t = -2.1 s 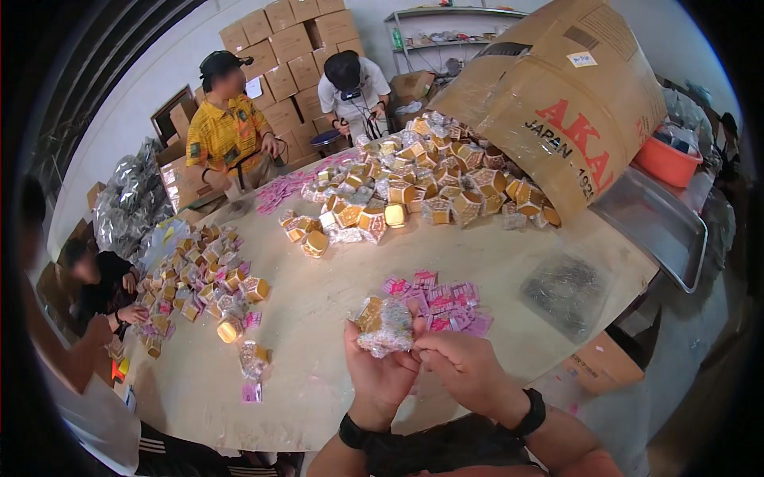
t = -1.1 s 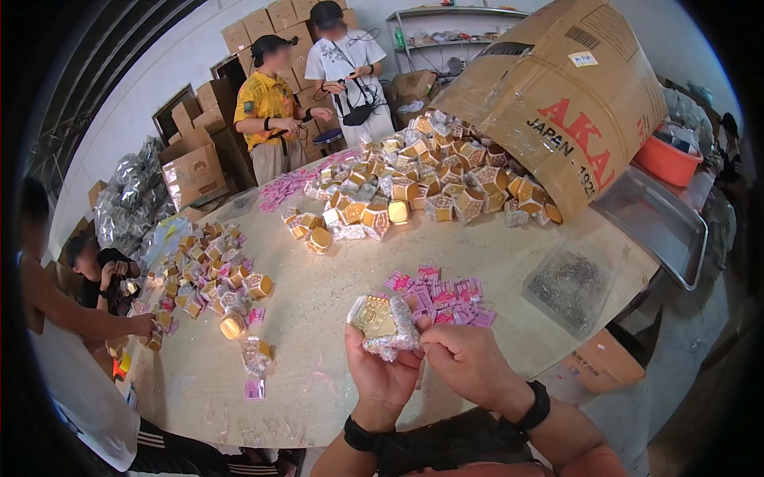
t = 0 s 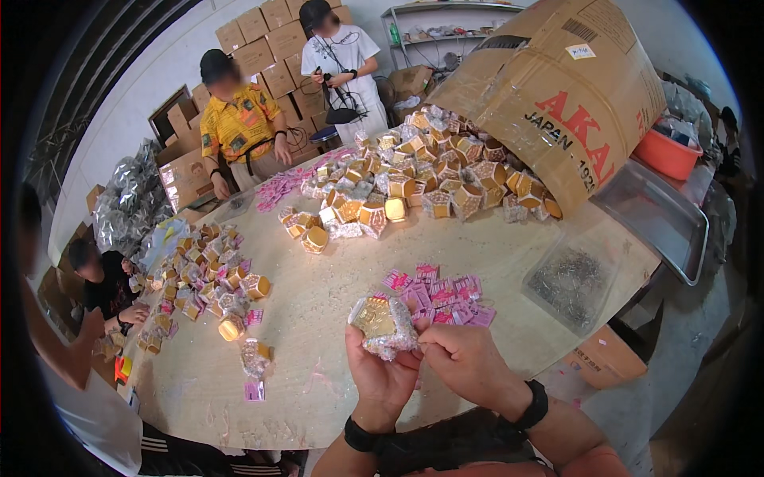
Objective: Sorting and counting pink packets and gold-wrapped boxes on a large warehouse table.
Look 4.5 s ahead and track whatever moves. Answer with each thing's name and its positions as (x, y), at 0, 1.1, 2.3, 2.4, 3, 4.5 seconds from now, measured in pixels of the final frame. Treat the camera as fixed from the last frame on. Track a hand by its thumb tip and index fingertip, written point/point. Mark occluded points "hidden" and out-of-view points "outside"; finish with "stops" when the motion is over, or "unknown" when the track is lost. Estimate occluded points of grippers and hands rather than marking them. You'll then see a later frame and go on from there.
wrapped gold house ornament: (384, 326) (391, 325) (194, 338) (199, 343) hidden hidden
pink packet tag: hidden hidden (385, 352) (385, 352) (383, 350) (363, 354)
left hand: (350, 321)/(389, 299) (364, 328)/(392, 309) (195, 335)/(188, 331) (210, 340)/(198, 332) (368, 360)/(364, 352) (349, 346)/(348, 352)
right hand: (428, 344)/(426, 346) (423, 350)/(425, 328) (545, 271)/(538, 264) (559, 269)/(553, 263) (587, 285)/(587, 282) (577, 272)/(572, 269)

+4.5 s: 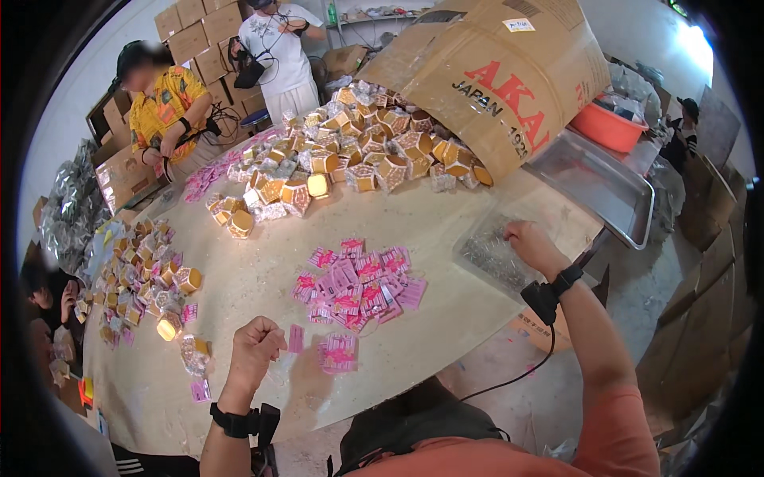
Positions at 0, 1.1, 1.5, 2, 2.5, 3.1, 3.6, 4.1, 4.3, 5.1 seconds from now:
pink packet tag: (295, 339) (305, 346) (305, 340) (324, 335) (323, 329) (317, 306) (330, 347) (330, 353) (331, 347) (337, 345)
left hand: (280, 331)/(279, 338) (289, 334)/(289, 341) (287, 330)/(285, 333) (309, 324)/(311, 332) (299, 323)/(311, 324) (317, 330)/(312, 335) (336, 367)/(347, 324) (337, 368)/(335, 349) (331, 365)/(325, 363) (345, 362)/(338, 371)
right hand: (513, 239)/(507, 236) (515, 225)/(513, 222) (469, 249)/(468, 247) (343, 322)/(348, 320) (337, 320)/(337, 317) (338, 319)/(332, 317) (336, 349)/(339, 360) (341, 350)/(341, 362) (338, 355)/(337, 360) (348, 383)/(353, 376)

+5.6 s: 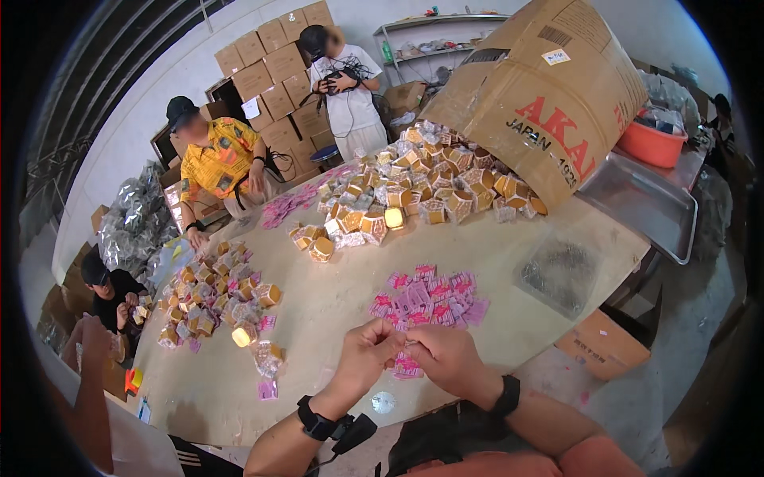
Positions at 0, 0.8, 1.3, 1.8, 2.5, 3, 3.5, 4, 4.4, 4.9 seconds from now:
wrapped gold house ornament: (374, 227) (374, 227) (375, 222) (375, 283) (369, 312) stops
pink packet tag: (400, 340) (420, 314) (427, 325) (417, 311) (399, 345) (398, 344) (398, 345) hidden hidden hidden
left hand: (403, 336)/(398, 345) (404, 281)/(404, 285) (379, 233)/(363, 212) (355, 283)/(372, 277) (334, 320)/(371, 301) (336, 321)/(368, 303) (337, 322)/(365, 304) (342, 326)/(352, 306) (345, 322)/(354, 305) (350, 322)/(350, 304)
right hand: (410, 346)/(410, 341) (437, 307)/(432, 300) (450, 323)/(446, 319) (430, 306)/(424, 300) (400, 326)/(398, 327) (402, 324)/(406, 324) stops

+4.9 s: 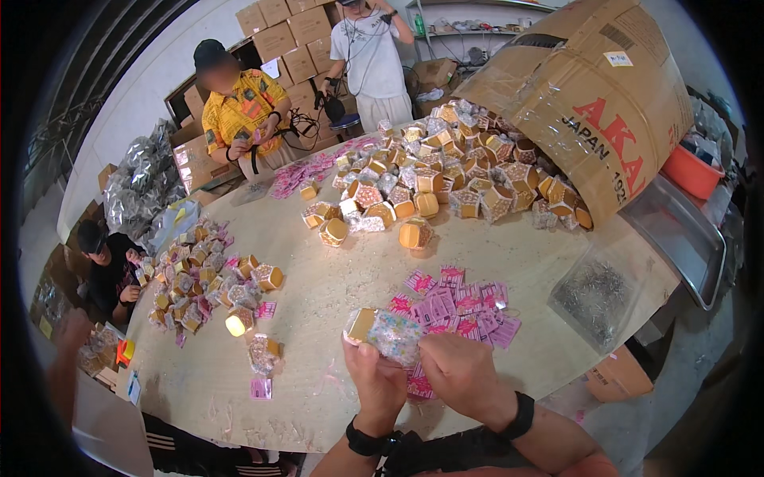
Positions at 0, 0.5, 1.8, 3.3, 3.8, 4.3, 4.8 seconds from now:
wrapped gold house ornament: (384, 335) (386, 335) (232, 303) hidden hidden hidden hidden
pink packet tag: hidden (414, 380) (258, 313) hidden hidden hidden hidden
pink packet tag: hidden hidden hidden (418, 296) (409, 300) (390, 323) (396, 322)
left hand: (364, 346)/(364, 316) (374, 344)/(368, 317) (251, 323)/(242, 301) (429, 315)/(422, 294) (419, 296)/(410, 288) (400, 310)/(407, 294) (400, 305)/(408, 301)
right hand: (427, 353)/(432, 357) (424, 347)/(419, 327) (589, 307)/(584, 303) (597, 300)/(593, 296) (599, 299)/(595, 288) (596, 305)/(591, 294) (599, 297)/(598, 296)

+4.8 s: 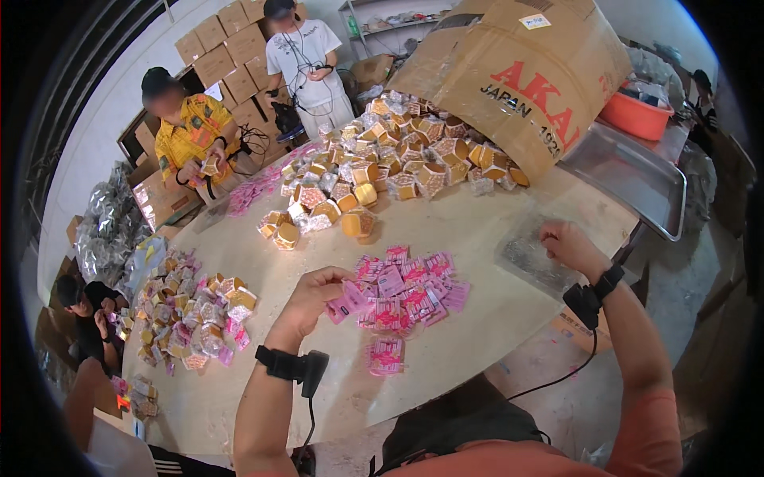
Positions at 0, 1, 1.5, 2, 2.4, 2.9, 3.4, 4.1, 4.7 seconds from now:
wrapped gold house ornament: (358, 224) (358, 224) (358, 224) (358, 224) (358, 224) (358, 224) (358, 224) (331, 234) (320, 341)
pink packet tag: (346, 303) (388, 333) (402, 322) (379, 317) (382, 347) (385, 312) (382, 308) (416, 303) (375, 318)
left hand: (346, 287)/(353, 282) (392, 313)/(393, 318) (391, 319)/(387, 312) (389, 329)/(385, 303) (384, 361)/(385, 336) (389, 325)/(384, 332) (378, 276)/(379, 280) (339, 243)/(332, 232) (335, 359)/(307, 327)
right hand: (547, 246)/(547, 246) (405, 313)/(405, 313) (396, 308)/(394, 307) (388, 330)/(387, 338) (393, 343)/(398, 352) (394, 330)/(395, 324) (418, 293)/(415, 290) (441, 286)/(438, 285) (393, 323)/(389, 318)

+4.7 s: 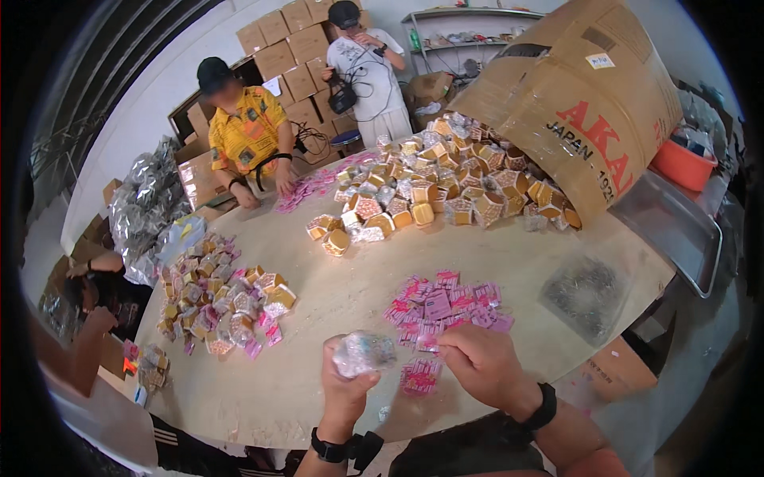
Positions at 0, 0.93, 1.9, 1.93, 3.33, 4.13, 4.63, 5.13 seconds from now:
wrapped gold house ornament: (364, 354) (358, 377) (364, 372) (364, 372) (217, 367) (217, 367) (192, 378) (195, 373)
pink packet tag: (426, 341) hidden (412, 383) (412, 383) (208, 388) stops
left hand: (378, 374)/(352, 338) (391, 387)/(347, 353) (377, 377)/(345, 357) (374, 376)/(344, 357) (400, 397)/(395, 369) (326, 359)/(306, 336) (214, 383)/(189, 375) (331, 362)/(320, 344)
right hand: (445, 349)/(443, 344) (393, 389)/(397, 384) (399, 377)/(395, 369) (399, 376)/(395, 369) (590, 302)/(589, 293) (596, 293)/(596, 289) (613, 268)/(618, 272) (616, 264)/(617, 268)

